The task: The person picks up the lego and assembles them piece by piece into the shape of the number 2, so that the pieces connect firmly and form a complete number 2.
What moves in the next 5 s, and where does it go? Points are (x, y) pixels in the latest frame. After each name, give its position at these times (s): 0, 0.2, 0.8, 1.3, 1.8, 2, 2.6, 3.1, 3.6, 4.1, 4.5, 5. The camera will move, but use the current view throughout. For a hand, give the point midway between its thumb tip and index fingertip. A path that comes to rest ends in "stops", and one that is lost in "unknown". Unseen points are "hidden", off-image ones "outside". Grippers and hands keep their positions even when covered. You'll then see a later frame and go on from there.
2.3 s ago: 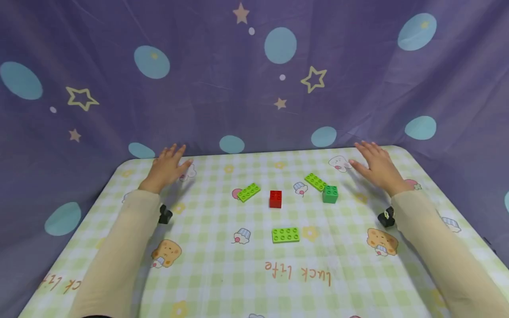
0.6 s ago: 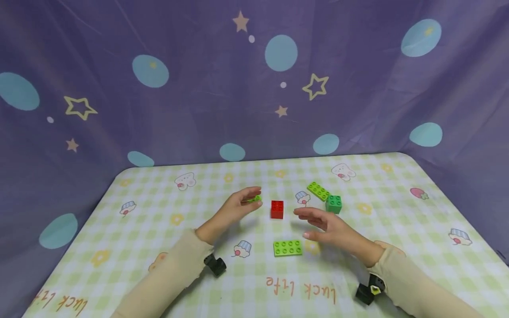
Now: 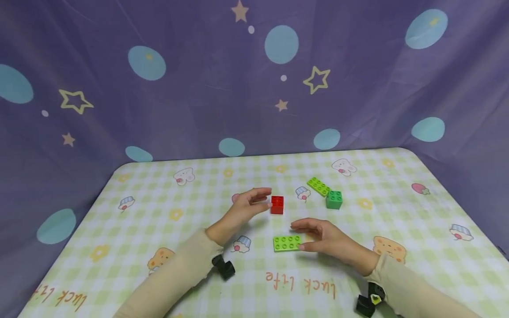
red square lego brick: (277, 205) (277, 205) (277, 205) (278, 205) (279, 205) (278, 206) (278, 205) (276, 210) (276, 222) (279, 231) stops
left hand: (265, 198) (265, 199) (269, 202) (271, 203) (272, 204) (271, 205) (273, 204) (269, 208) (270, 221) (274, 230) stops

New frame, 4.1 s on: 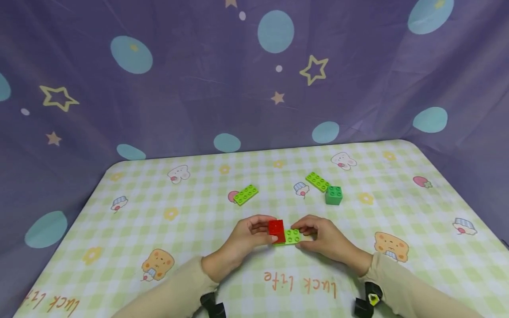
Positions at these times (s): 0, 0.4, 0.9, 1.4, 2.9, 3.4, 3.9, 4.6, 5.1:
right hand: (287, 237) (287, 237) (287, 237) (287, 237) (286, 238) (286, 238) (287, 237) (289, 232) (278, 205)

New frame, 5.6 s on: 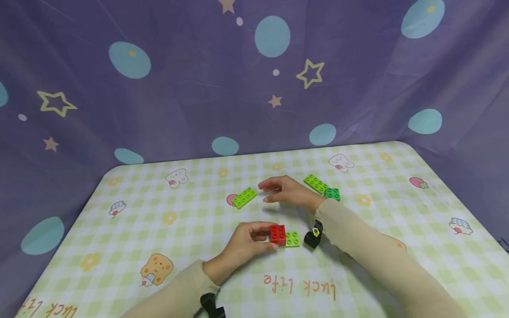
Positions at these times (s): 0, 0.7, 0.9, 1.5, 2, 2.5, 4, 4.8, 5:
lime green flat lego plate: (244, 197) (244, 197) (244, 197) (244, 197) (244, 198) (248, 192) (281, 220) (284, 227) (284, 227)
right hand: (255, 193) (246, 192) (243, 193) (243, 195) (243, 196) (247, 189) (283, 219) (286, 227) (286, 227)

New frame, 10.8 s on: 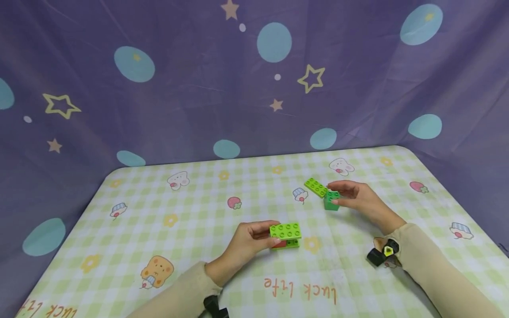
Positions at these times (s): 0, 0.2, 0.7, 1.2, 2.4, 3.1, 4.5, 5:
dark green square lego brick: (332, 201) (332, 201) (330, 201) (315, 208) (293, 222) stops
right hand: (324, 193) (324, 196) (322, 198) (306, 206) (284, 222) (285, 222) (285, 224) (284, 227)

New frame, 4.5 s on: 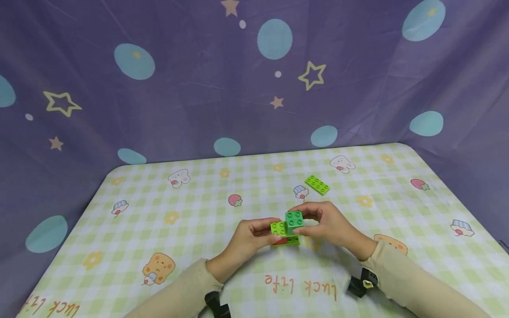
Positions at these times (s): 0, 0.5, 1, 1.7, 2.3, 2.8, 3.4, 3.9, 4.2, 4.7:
right hand: (285, 222) (284, 224) (286, 223) (285, 223) (291, 218) (317, 182) (315, 183) (314, 186) (314, 187) (308, 187)

